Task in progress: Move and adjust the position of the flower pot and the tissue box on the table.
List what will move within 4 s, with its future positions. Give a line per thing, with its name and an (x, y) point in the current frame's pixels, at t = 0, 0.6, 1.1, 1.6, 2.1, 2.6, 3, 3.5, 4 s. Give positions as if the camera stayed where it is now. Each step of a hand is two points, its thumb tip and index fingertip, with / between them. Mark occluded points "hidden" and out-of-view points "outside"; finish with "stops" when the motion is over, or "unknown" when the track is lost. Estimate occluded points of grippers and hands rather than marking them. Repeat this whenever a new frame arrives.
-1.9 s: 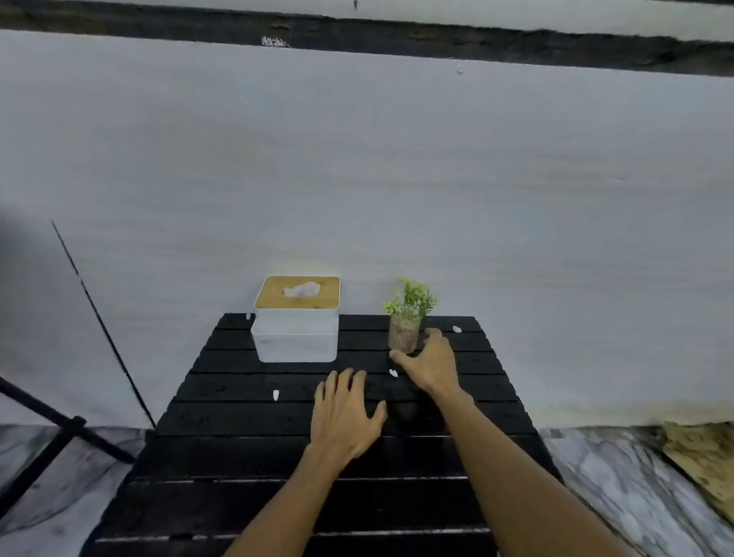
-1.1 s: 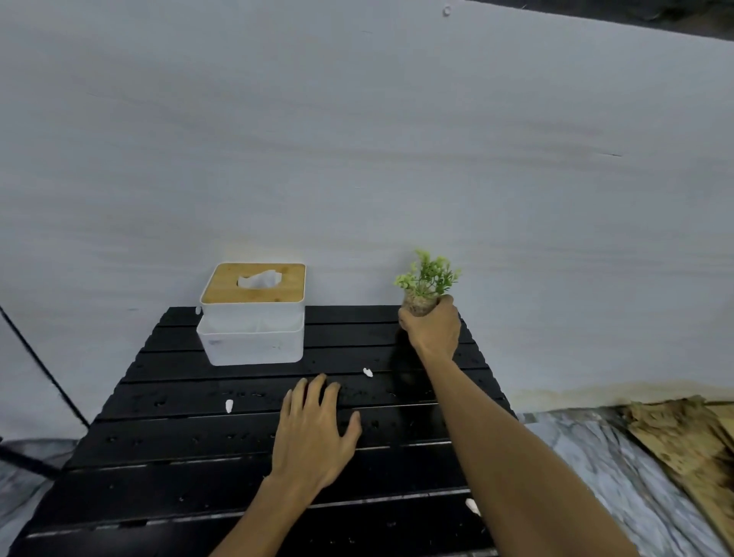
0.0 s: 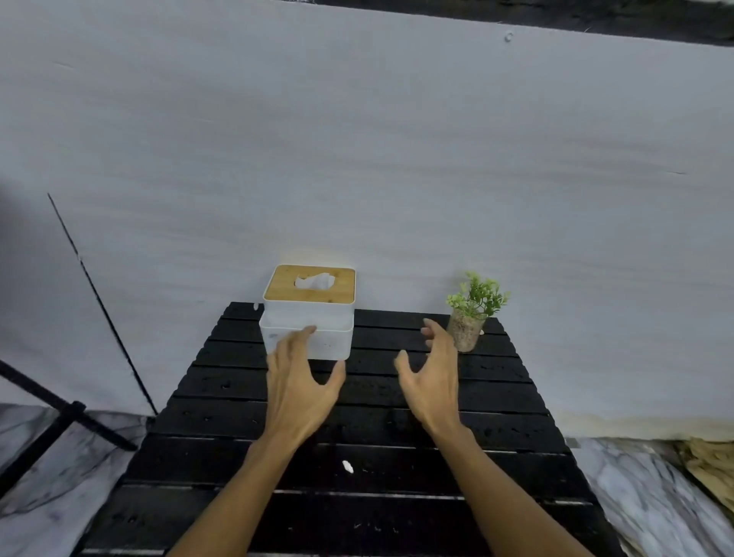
white tissue box with wooden lid: (309, 312) (305, 311) (316, 291) (381, 294) (385, 310) (384, 315) stops
left hand: (345, 365)/(314, 327) (292, 351)/(275, 290) (302, 338)/(279, 276) (369, 346)/(345, 279) (373, 352)/(354, 295) (374, 354)/(353, 297) (362, 380)/(328, 317) outside/(339, 502) outside/(293, 554)
right hand: (399, 355)/(428, 323) (313, 350)/(344, 291) (322, 337)/(356, 278) (387, 343)/(420, 282) (394, 351)/(419, 297) (393, 353)/(419, 300) (394, 382)/(428, 319) outside/(548, 527) outside

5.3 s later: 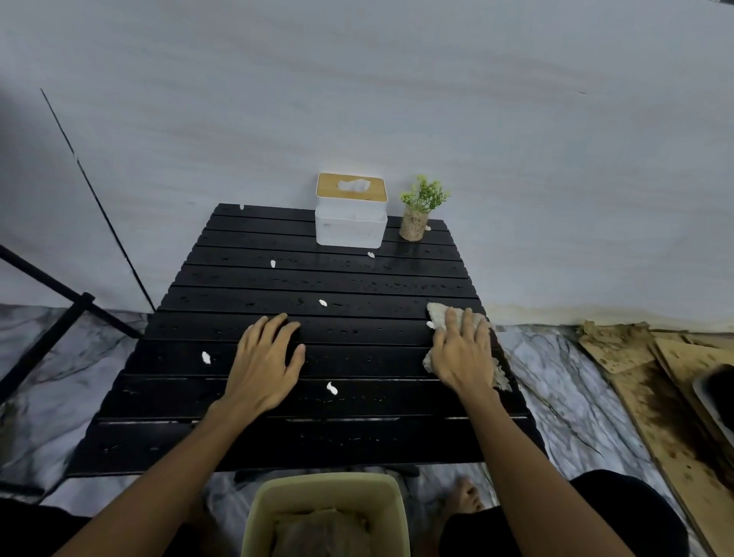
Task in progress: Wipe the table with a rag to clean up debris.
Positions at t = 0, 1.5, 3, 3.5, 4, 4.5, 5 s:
off-white rag: (452, 331) (393, 309) (396, 287) (430, 245) (408, 257) (360, 257) (407, 258)
left hand: (301, 349)/(293, 331) (301, 330)/(292, 313) (301, 306)/(294, 294) stops
right hand: (443, 331)/(456, 313) (403, 325)/(403, 306) (405, 297)/(399, 284) (432, 261)/(432, 264) (421, 257)/(403, 255) (369, 279)/(362, 272) (411, 268)/(405, 271)

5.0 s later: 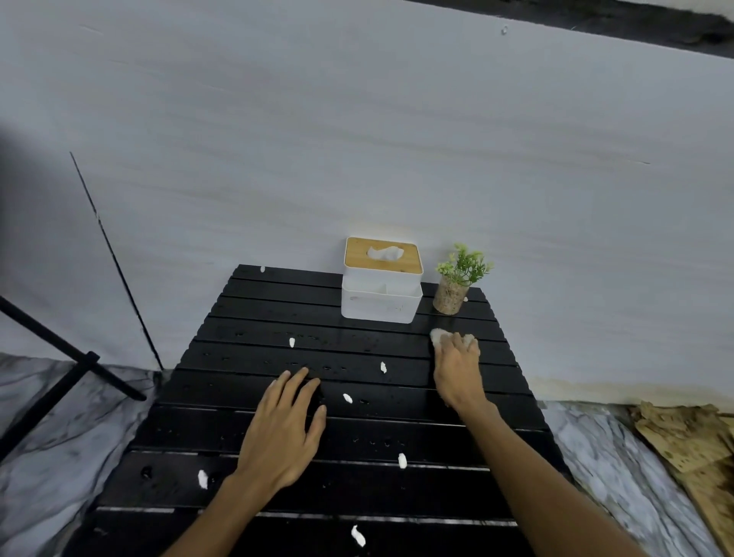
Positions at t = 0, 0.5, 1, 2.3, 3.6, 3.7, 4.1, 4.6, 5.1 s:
small potted green plant: (455, 283) (455, 283) (455, 283) (455, 283) (455, 283) (455, 283) (455, 283) (457, 278) (467, 269)
off-white rag: (445, 338) (339, 354) (397, 326) (315, 366) (479, 343) (476, 343) (480, 340) (480, 341) (487, 323)
left hand: (324, 410)/(316, 385) (318, 411)/(314, 381) (317, 411)/(314, 379) (289, 412)/(285, 376) (419, 354)/(419, 325) (441, 344)/(439, 316) (458, 318)/(444, 286) (465, 305)/(442, 290) (478, 298)/(451, 273)
right hand: (450, 352)/(442, 353) (354, 359)/(338, 354) (393, 347)/(388, 343) (325, 381)/(312, 365) (485, 367)/(477, 360) (480, 360)/(474, 357) (474, 357)/(474, 345) (469, 356)/(471, 341) (489, 340)/(478, 332)

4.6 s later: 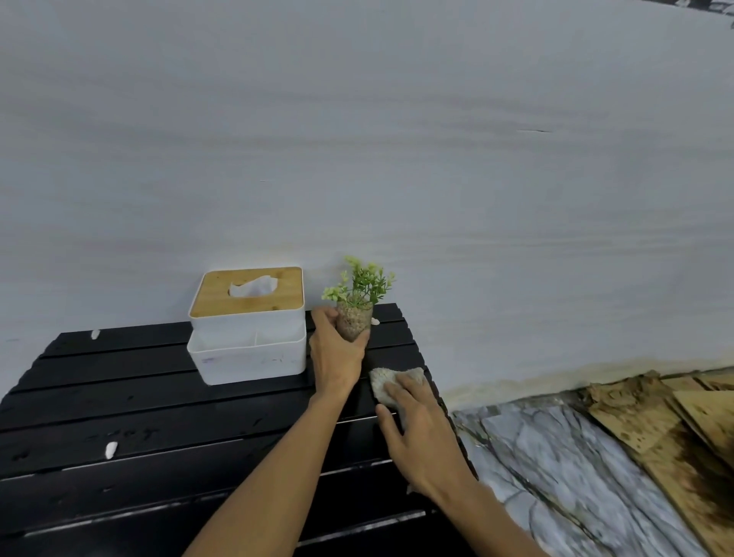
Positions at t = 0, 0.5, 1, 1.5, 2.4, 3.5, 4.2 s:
small potted green plant: (357, 302) (351, 296) (314, 265) (302, 265) (290, 264) (345, 290) (370, 303)
off-white rag: (392, 382) (402, 352) (365, 309) (351, 308) (322, 343) (338, 418) (380, 436)
left hand: (372, 335)/(338, 321) (370, 333)/(329, 307) (330, 316)/(286, 277) (317, 312)/(273, 272) (304, 314)/(259, 273) (359, 334)/(319, 295) (386, 338)/(353, 311)
right hand: (380, 408)/(383, 382) (407, 375)/(393, 366) (370, 321)/(361, 322) (347, 318)/(343, 319) (329, 354)/(317, 350) (361, 418)/(343, 415) (402, 444)/(382, 433)

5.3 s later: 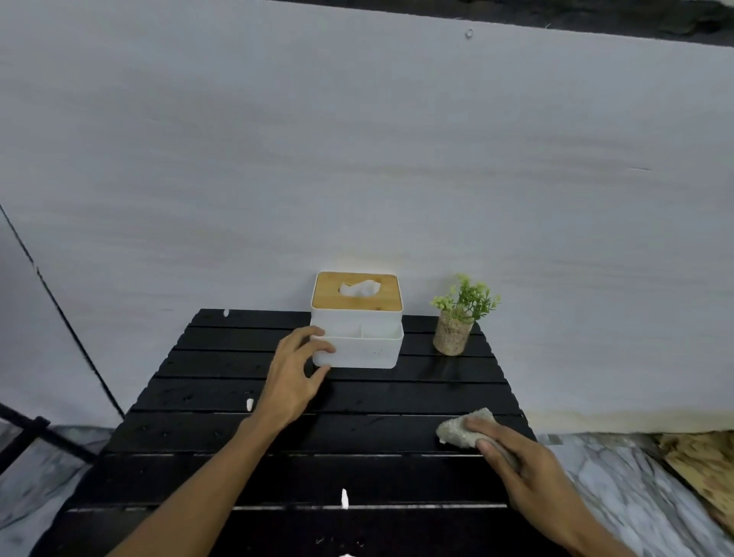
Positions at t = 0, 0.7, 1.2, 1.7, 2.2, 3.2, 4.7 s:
white tissue box with wooden lid: (357, 320) (332, 295) (306, 264) (308, 249) (303, 243) (289, 245) (349, 321)
off-white rag: (466, 430) (421, 382) (411, 357) (332, 356) (382, 316) (400, 318) (411, 417)
left hand: (329, 374)/(332, 356) (302, 339)/(310, 339) (272, 308)/(276, 305) (275, 294)/(276, 288) (266, 288)/(268, 284) (250, 294)/(251, 289) (314, 362)/(320, 366)
right hand: (482, 451)/(467, 430) (418, 394)/(411, 388) (417, 367)/(402, 366) (348, 358)/(322, 355) (372, 334)/(376, 327) (402, 331)/(402, 330) (424, 424)/(406, 407)

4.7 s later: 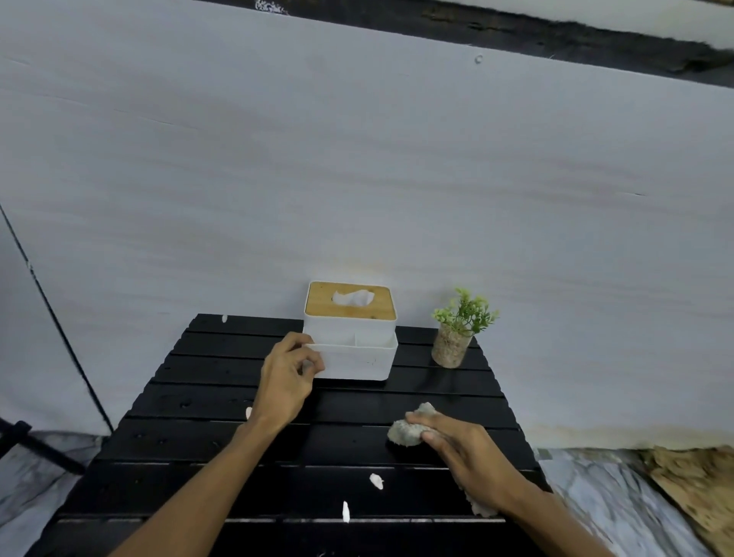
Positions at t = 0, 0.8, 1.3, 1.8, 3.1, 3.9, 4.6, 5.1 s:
off-white rag: (412, 428) (440, 397) (286, 468) (311, 393) (239, 347) (231, 316) (210, 317) (160, 378)
small white paper scrap: (224, 318) (224, 318) (224, 318) (224, 318) (224, 318) (219, 319) (205, 347) (205, 347)
left hand: (314, 371)/(321, 374) (310, 368)/(313, 362) (129, 443)/(129, 427) (115, 504)/(120, 456) (98, 513)/(119, 456) (119, 498)/(139, 486) (134, 516)/(141, 482) (131, 512)/(139, 478)
right hand: (425, 436)/(407, 418) (445, 408)/(433, 395) (307, 473)/(286, 462) (311, 404)/(301, 415) (249, 341)/(233, 346) (232, 322)/(228, 325) (213, 315)/(212, 326) (171, 372)/(153, 376)

